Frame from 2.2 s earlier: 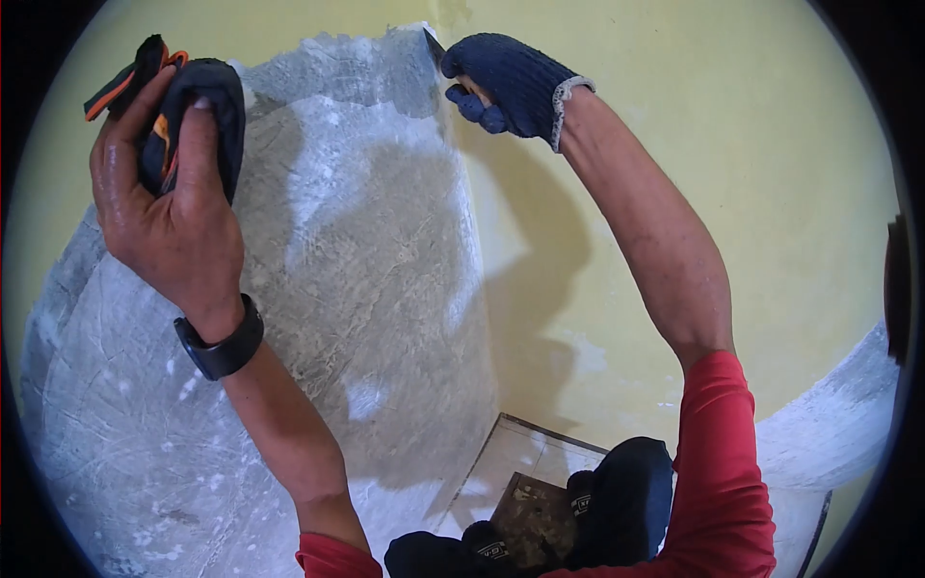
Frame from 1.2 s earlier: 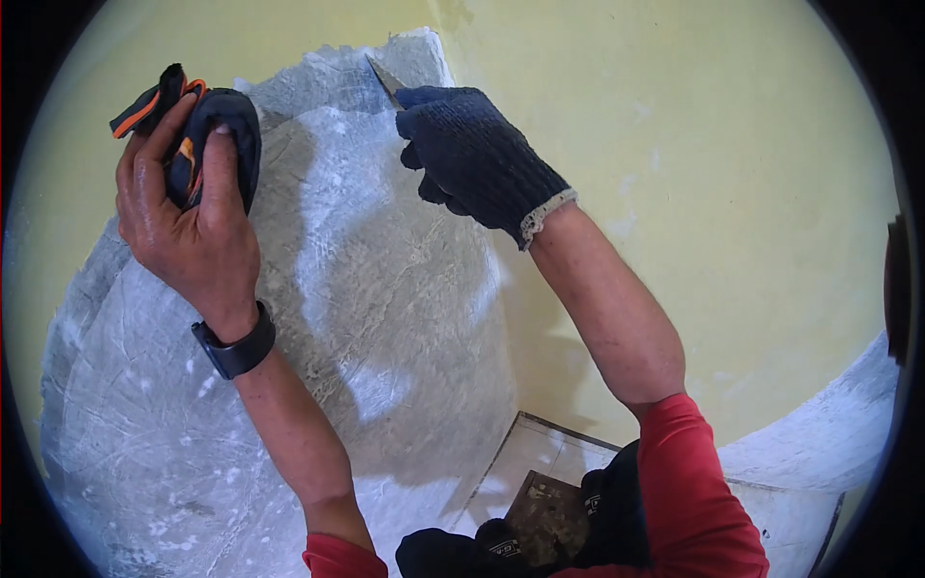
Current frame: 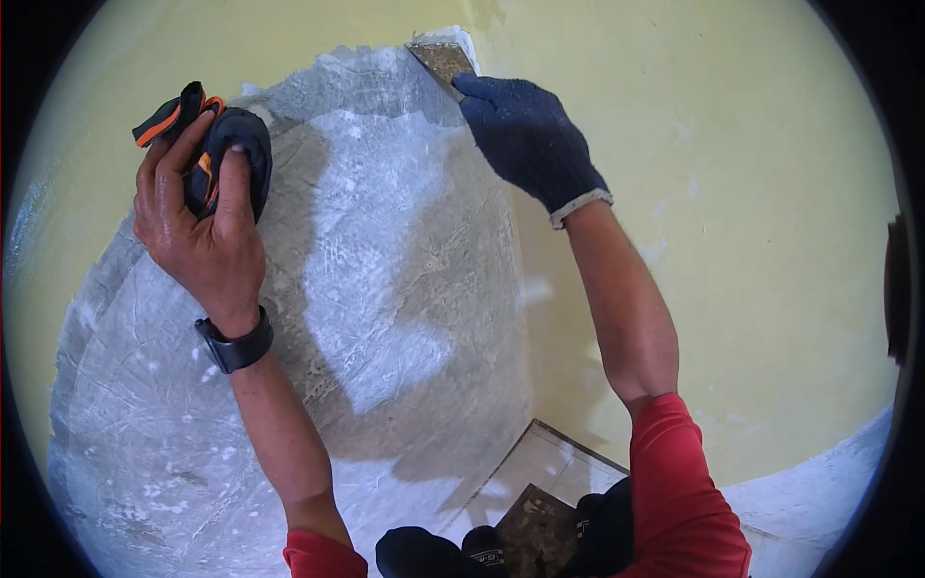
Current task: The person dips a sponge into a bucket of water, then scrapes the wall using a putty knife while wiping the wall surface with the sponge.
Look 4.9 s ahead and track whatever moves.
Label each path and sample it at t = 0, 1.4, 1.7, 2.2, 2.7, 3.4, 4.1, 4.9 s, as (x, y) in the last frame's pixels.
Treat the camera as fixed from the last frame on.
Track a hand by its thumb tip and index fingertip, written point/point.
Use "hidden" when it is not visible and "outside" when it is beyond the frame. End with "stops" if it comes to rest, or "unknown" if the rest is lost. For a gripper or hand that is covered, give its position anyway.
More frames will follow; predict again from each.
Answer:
putty knife with wooden handle: (460, 82) (467, 63) (469, 71) (464, 65) (465, 76) (454, 86) (458, 66) (458, 64)
dark cloth sponge with orange trim: (215, 150) (214, 146) (215, 146) (218, 145) (218, 147) (332, 60) (281, 64) (259, 83)
left hand: (220, 149)/(206, 113) (222, 144)/(207, 109) (223, 147)/(208, 112) (227, 147)/(213, 112) (221, 143)/(206, 109) (321, 62)/(322, 30) (275, 73)/(285, 34) (255, 100)/(259, 63)
right hand: (473, 115)/(469, 96) (495, 84)/(480, 72) (492, 97)/(478, 82) (491, 87)/(482, 79) (489, 103)/(479, 87) (476, 114)/(464, 99) (480, 91)/(473, 73) (482, 94)/(475, 86)

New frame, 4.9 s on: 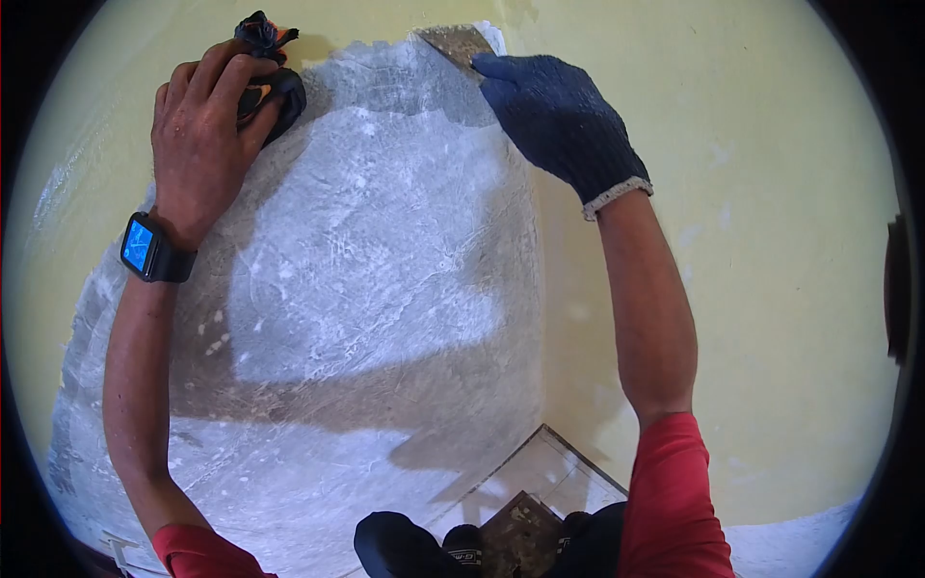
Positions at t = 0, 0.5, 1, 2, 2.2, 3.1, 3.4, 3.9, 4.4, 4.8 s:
putty knife with wooden handle: (477, 64) (481, 63) (479, 48) (495, 72) (495, 74) (412, 93) (386, 82) (412, 78) (423, 91) (439, 87)
dark cloth sponge with orange trim: (267, 81) (268, 82) (269, 81) (269, 81) (268, 81) (266, 80) (264, 68) (238, 61) (245, 65) (312, 29)
left hand: (265, 97)/(266, 62) (265, 98)/(267, 62) (261, 100)/(264, 62) (261, 99)/(263, 64) (263, 99)/(267, 61) (266, 93)/(265, 56) (272, 65)/(258, 34) (231, 48)/(210, 30) (235, 45)/(206, 27) (302, 18)/(280, 0)
right hand: (501, 96)/(495, 88) (506, 93)/(502, 82) (507, 86)/(498, 74) (513, 98)/(506, 90) (520, 102)/(509, 94) (389, 180)/(394, 157) (396, 171)/(390, 153) (420, 120)/(415, 105) (426, 117)/(451, 115) (439, 91)/(435, 81)

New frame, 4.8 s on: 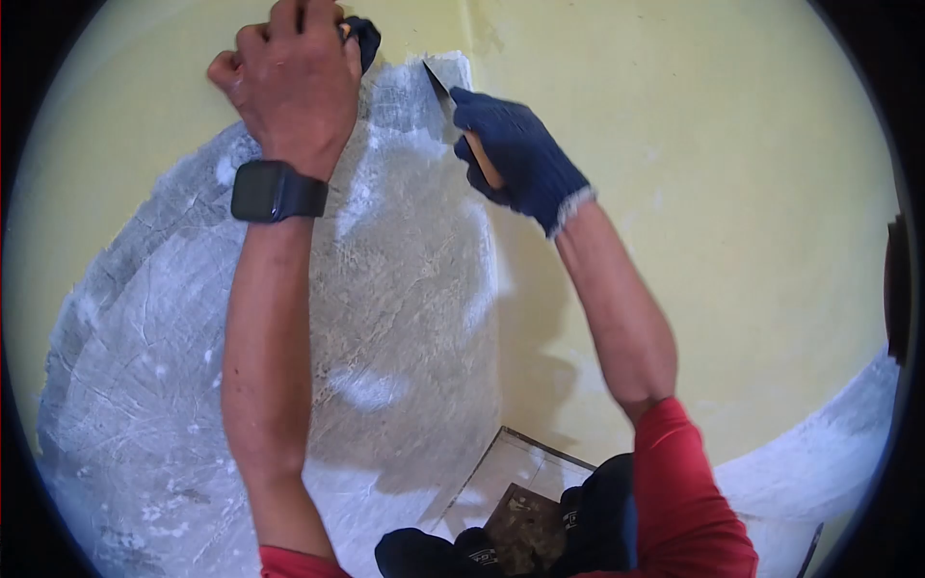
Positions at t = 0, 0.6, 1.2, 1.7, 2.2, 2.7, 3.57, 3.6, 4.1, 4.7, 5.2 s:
putty knife with wooden handle: (452, 108) (542, 204) (551, 196) (510, 210) (523, 152) (428, 109) (438, 101) (441, 99) (454, 100) stops
dark cloth sponge with orange trim: (356, 40) (468, 60) (471, 59) (182, 42) (419, 120) (316, 316) (317, 320) (318, 319) (321, 319) (322, 318) (325, 309)
left hand: (347, 27)/(332, 5) (460, 78)/(458, 69) (463, 76)/(467, 61) (194, 53)/(184, 22) (439, 132)/(418, 115) (335, 312)/(306, 301) (328, 320)/(303, 307) (328, 320)/(304, 307) (333, 324)/(307, 307) (332, 320)/(306, 303) (335, 312)/(308, 295)
right hand: (459, 112)/(443, 103) (555, 233)/(535, 197) (557, 223)/(537, 190) (514, 240)/(499, 195) (534, 149)/(519, 128) (436, 101)/(447, 123) (444, 94)/(462, 118) (447, 93)/(464, 114) (461, 93)/(484, 119) (447, 115)/(480, 130) (448, 82)/(473, 112)

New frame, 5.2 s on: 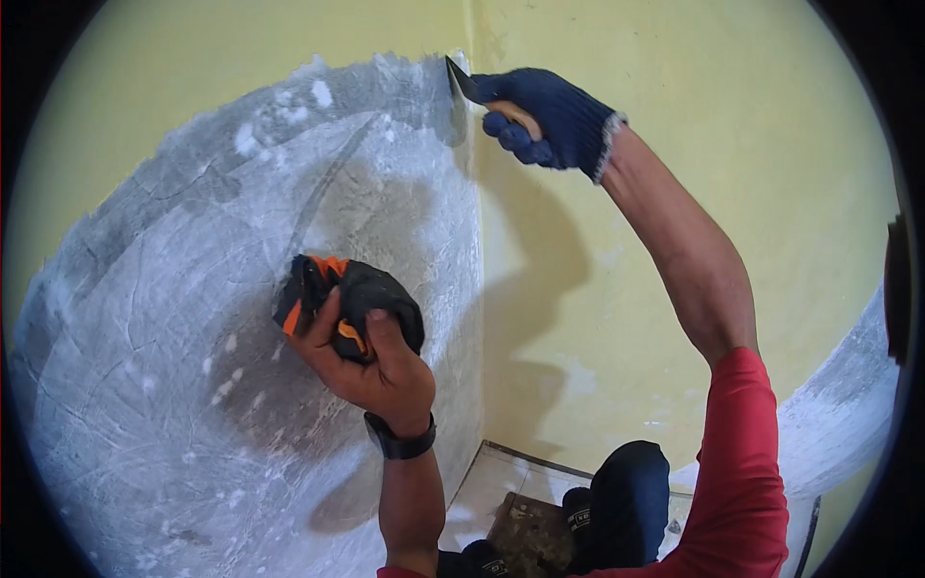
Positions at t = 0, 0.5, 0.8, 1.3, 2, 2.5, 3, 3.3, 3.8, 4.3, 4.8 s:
putty knife with wooden handle: (478, 98) (482, 99) (479, 99) (487, 73) (487, 101) (488, 99) (491, 87) (494, 99) (493, 93) (521, 108) (500, 123)
dark cloth sponge with orange trim: (351, 305) (366, 284) (349, 197) (367, 137) (437, 8) (399, 2) (402, 5) stops
left hand: (365, 308)/(329, 290) (381, 280)/(346, 265) (374, 190)/(329, 178) (399, 128)/(353, 115) outside outside (396, 25)/outside (383, 29)/outside stops
right hand: (474, 79)/(498, 109) (482, 115)/(507, 126) (482, 102)/(494, 114) (488, 98)/(509, 104) (501, 133)/(491, 106) (491, 123)/(485, 105) (504, 109)/(499, 107) (504, 119)/(493, 105) (503, 119)/(496, 104) (520, 130)/(518, 110) (507, 128)/(491, 133)

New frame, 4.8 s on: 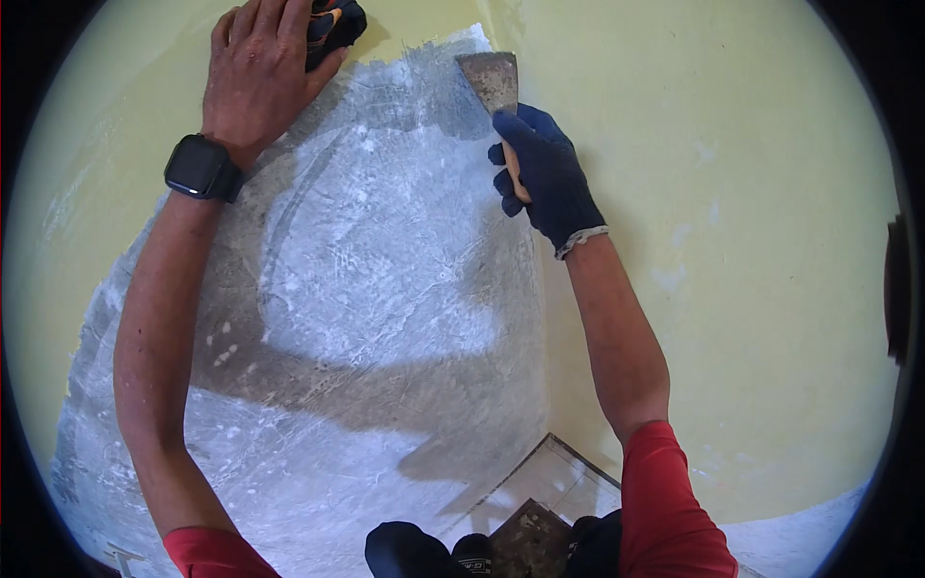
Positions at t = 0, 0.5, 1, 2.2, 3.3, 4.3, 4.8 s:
putty knife with wooden handle: (503, 113) (498, 113) (498, 110) (479, 88) (486, 53) (437, 68) (453, 71)
right hand: (506, 119)/(498, 124) (500, 124)/(497, 116) (497, 134)/(506, 105) (477, 125)/(472, 119) (460, 100)/(478, 108) (444, 82)/(475, 83) (449, 77)/(476, 83)

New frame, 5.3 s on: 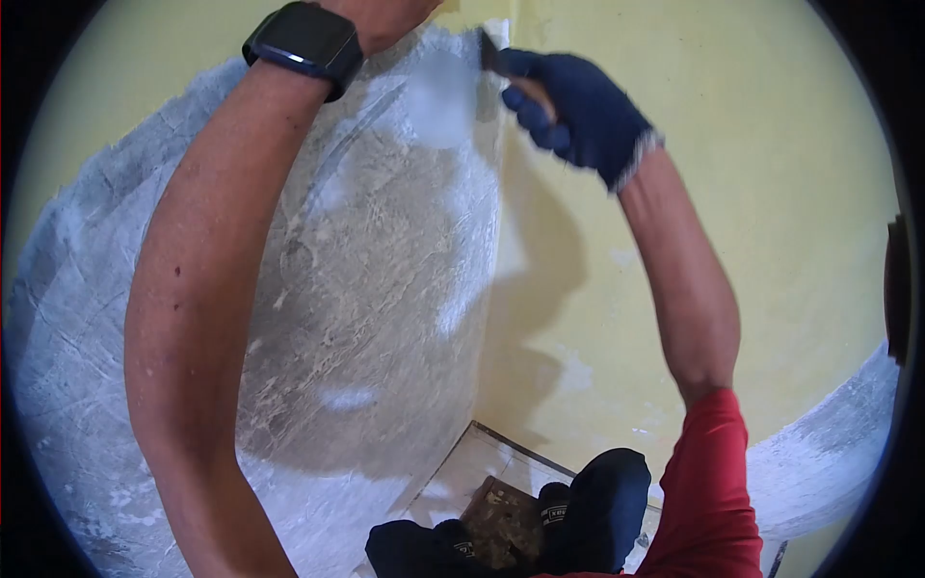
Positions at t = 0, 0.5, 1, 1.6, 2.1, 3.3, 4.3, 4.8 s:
putty knife with wooden handle: (504, 72) (471, 76) (463, 88) (494, 87) (457, 107) (573, 139) (542, 221) (558, 202)
dark cloth sponge with orange trim: hidden hidden hidden hidden hidden outside outside (471, 8)
left hand: outside outside outside outside outside (453, 3)/outside outside (462, 28)/(484, 2)
right hand: (514, 60)/(504, 76) (463, 123)/(486, 135) (471, 102)/(476, 130) (484, 104)/(496, 119) (467, 81)/(476, 125) (600, 144)/(566, 127) (555, 228)/(528, 206) (561, 225)/(547, 195)

